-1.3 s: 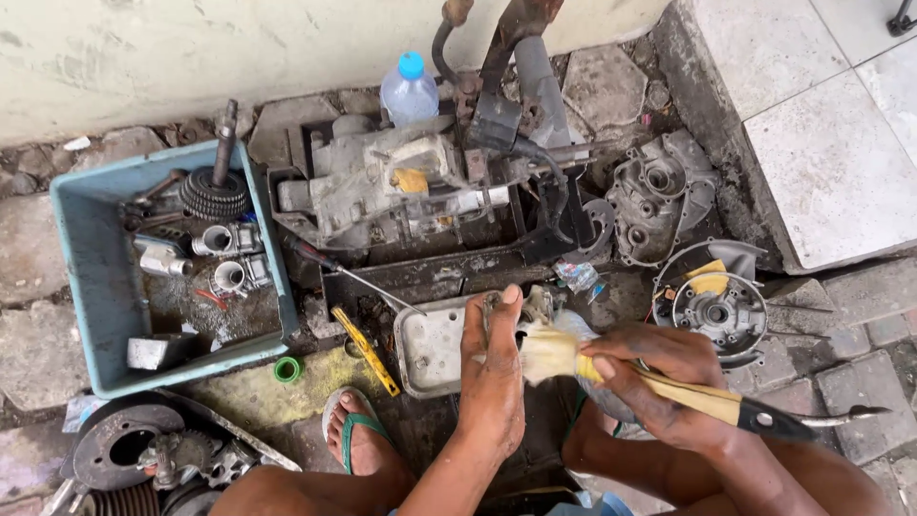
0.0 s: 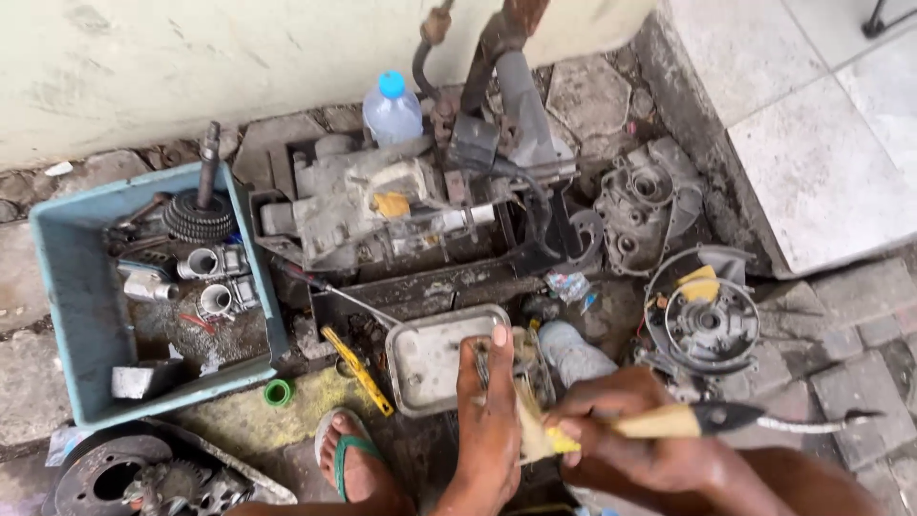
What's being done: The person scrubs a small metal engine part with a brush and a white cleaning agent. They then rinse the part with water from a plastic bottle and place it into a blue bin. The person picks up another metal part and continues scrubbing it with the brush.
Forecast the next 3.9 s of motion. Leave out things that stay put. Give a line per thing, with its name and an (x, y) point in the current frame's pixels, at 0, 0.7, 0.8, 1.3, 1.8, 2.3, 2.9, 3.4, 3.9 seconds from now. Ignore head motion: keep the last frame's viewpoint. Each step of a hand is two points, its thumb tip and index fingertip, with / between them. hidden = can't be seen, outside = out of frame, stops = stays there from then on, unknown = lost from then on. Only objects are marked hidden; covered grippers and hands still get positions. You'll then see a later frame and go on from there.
wooden-handled paintbrush: (638, 426) (655, 392) (639, 424) (659, 426) (663, 420) (692, 428) (711, 432) (694, 410) (681, 392)
small metal engine part: (527, 381) (522, 392) (522, 379) (527, 389) (532, 398) (545, 396) (568, 380) (551, 379) (526, 361)
left hand: (498, 336)/(471, 342) (483, 336)/(467, 343) (484, 335)/(472, 341) (497, 336)/(501, 329) (512, 340)/(535, 365) (528, 347)/(531, 364) (547, 350)/(555, 366) (533, 336)/(534, 359) (500, 324)/(519, 373)
right hand: (561, 426)/(546, 429) (597, 376)/(578, 387) (566, 420)/(547, 431) (585, 416)/(567, 428) (596, 411)/(574, 419) (611, 410)/(615, 420) (643, 405)/(623, 411) (622, 399)/(613, 418) (609, 369)/(583, 376)

